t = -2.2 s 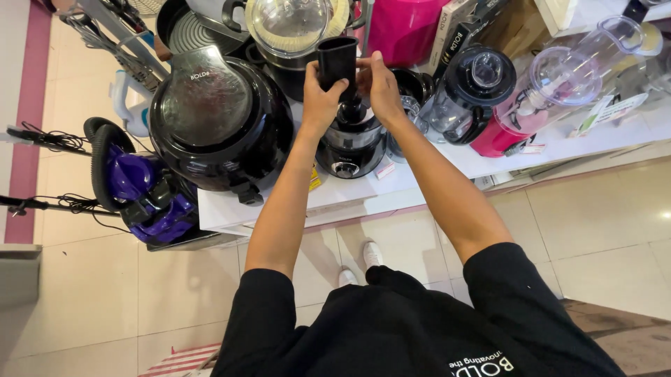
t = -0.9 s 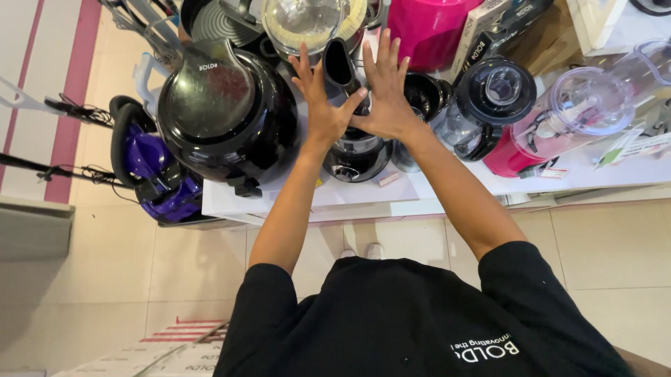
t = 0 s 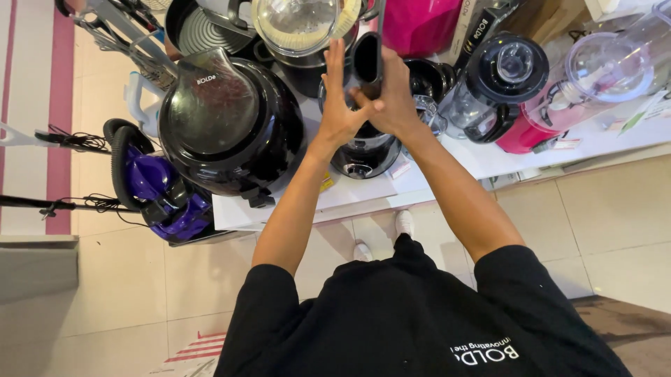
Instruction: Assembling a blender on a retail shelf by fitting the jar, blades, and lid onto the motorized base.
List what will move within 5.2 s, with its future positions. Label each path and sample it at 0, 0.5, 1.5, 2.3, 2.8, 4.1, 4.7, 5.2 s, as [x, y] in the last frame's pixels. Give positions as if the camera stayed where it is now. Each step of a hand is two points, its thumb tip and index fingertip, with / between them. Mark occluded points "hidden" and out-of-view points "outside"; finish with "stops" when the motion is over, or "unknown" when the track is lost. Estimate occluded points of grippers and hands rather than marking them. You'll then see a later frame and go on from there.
black oval food pusher: [366, 65] [322, 68] [361, 61] [342, 56] [361, 66] [340, 63] [218, 63] [234, 87]
clear processor lid with feed chute: [363, 110] [363, 110] [363, 110] [363, 110] [373, 97] [359, 95] [227, 103] [222, 101]
left hand: [385, 100]/[341, 41] [335, 75]/[336, 59] [367, 73]/[354, 58] [340, 70]/[319, 43] [355, 86]/[347, 55] [351, 73]/[334, 54] [242, 83]/[211, 60] [262, 90]/[225, 68]
right hand: [346, 85]/[363, 52] [353, 98]/[368, 98] [361, 60]/[364, 56] [367, 64]/[376, 87] [395, 40]/[388, 37] [383, 79]/[377, 68] [387, 85]/[386, 75] [409, 70]/[408, 59]

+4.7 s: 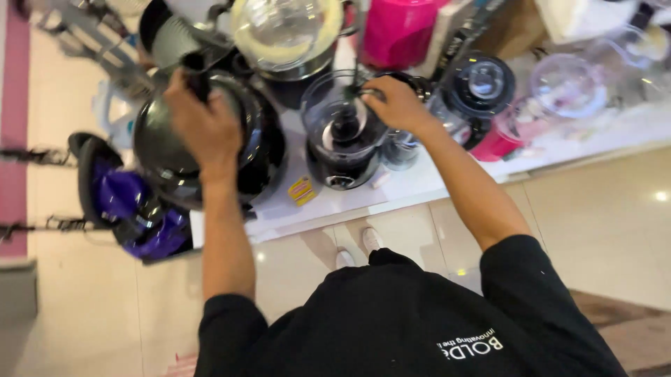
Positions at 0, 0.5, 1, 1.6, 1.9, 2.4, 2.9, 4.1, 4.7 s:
black oval food pusher: [195, 75] [205, 100] hidden hidden hidden hidden hidden hidden hidden
left hand: [221, 96]/[187, 72] [242, 102]/[203, 80] outside outside outside outside outside outside outside
right hand: [366, 97]/[366, 88] [388, 85]/[387, 74] outside outside outside outside outside outside outside

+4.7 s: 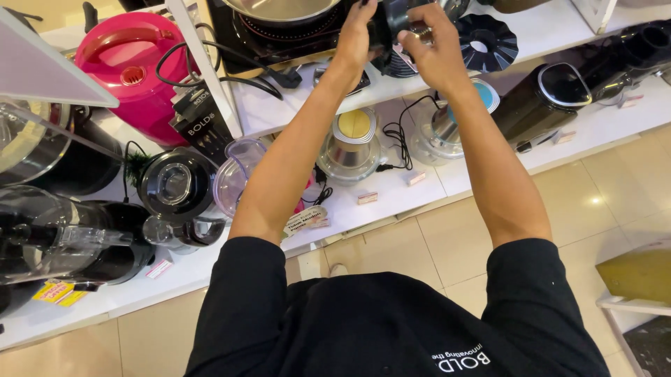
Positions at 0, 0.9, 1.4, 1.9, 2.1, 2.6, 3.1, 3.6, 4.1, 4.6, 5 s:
black whisk attachment with looped arms: [375, 23] [333, 27] [291, 30] [56, 188] [2, 228] outside outside [11, 225] [29, 226] [35, 227] [24, 232]
black curved blade attachment: [404, 16] [337, 43] [278, 67] [50, 211] [13, 225] outside outside outside [6, 196] [5, 203] [7, 198]
black ribbed round disc: [399, 58] [392, 42] [361, 80] hidden hidden hidden hidden hidden hidden hidden hidden
right hand: [402, 35]/[408, 25] [380, 64]/[393, 28] [298, 43]/[286, 18] [77, 158]/[66, 157] outside outside outside outside/[6, 190] [7, 184]/[26, 193] outside/[22, 203] [5, 185]/[25, 199]

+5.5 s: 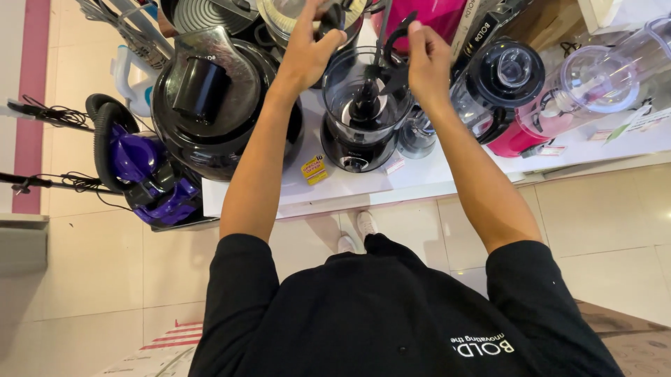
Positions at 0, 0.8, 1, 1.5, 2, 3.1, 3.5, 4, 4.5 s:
black whisk attachment with looped arms: [331, 19] [344, 43] [342, 47] [357, 60] [380, 67] [371, 95] [377, 97] stops
black curved blade attachment: [398, 52] [363, 99] [362, 99] [367, 108] [367, 108] hidden hidden hidden hidden
left hand: [342, 33]/outside [355, 56]/[342, 21] [355, 56]/[342, 23] [375, 70]/[351, 34] [371, 68]/[368, 36] [354, 89]/[362, 81] [393, 47]/[402, 32] outside outside
right hand: [415, 26]/[419, 56] [370, 111]/[361, 66] [370, 112]/[361, 70] [375, 89]/[370, 53] [389, 56]/[390, 46] [382, 91]/[387, 95] [407, 35]/[407, 36] outside outside

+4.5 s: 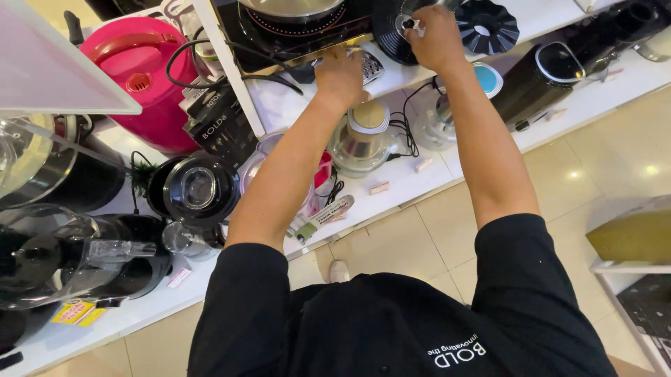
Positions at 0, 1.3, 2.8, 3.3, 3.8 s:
black ribbed round disc: [402, 27] [389, 37] [292, 108] outside outside
metal grater blade inserts: [364, 67] [365, 72] [225, 90] outside outside
left hand: [369, 99]/[354, 53] [350, 105]/[359, 72] [246, 84]/[250, 100] outside outside
right hand: [407, 29]/[413, 19] [399, 32]/[406, 29] [295, 68]/[320, 93] outside outside

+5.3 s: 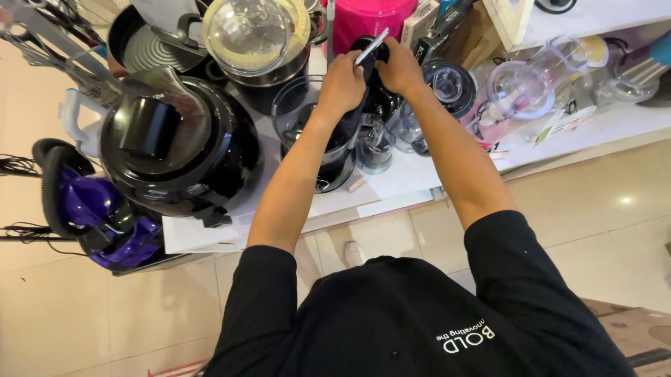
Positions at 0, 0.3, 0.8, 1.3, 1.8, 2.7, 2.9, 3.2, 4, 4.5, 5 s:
black ribbed round disc: [375, 61] [377, 63] [369, 72] [364, 62] stops
metal grater blade inserts: [371, 47] [355, 46] [336, 48] [344, 50] [352, 46] [328, 24] [334, 25] [346, 40] [327, 52] [305, 66] [354, 68]
black flat spatula: hidden [354, 86] hidden hidden hidden [376, 47] [356, 45] hidden hidden hidden hidden
left hand: [357, 66]/[362, 55] [355, 62]/[350, 63] [335, 61]/[329, 59] [335, 64]/[337, 68] [344, 57]/[342, 62] [326, 40]/[321, 46] [330, 41]/[328, 42] [339, 52]/[336, 57] [318, 55]/[316, 55] [296, 71]/[300, 73] [314, 66]/[307, 58]
right hand: [378, 62]/[383, 48] [378, 73]/[377, 61] [353, 88]/[353, 84] [337, 104]/[347, 91] [370, 69]/[366, 71] [377, 24]/[381, 36] [357, 63]/[362, 64] [353, 97]/[354, 96] [335, 62]/[335, 55] [315, 77]/[317, 76] [356, 69]/[360, 66]

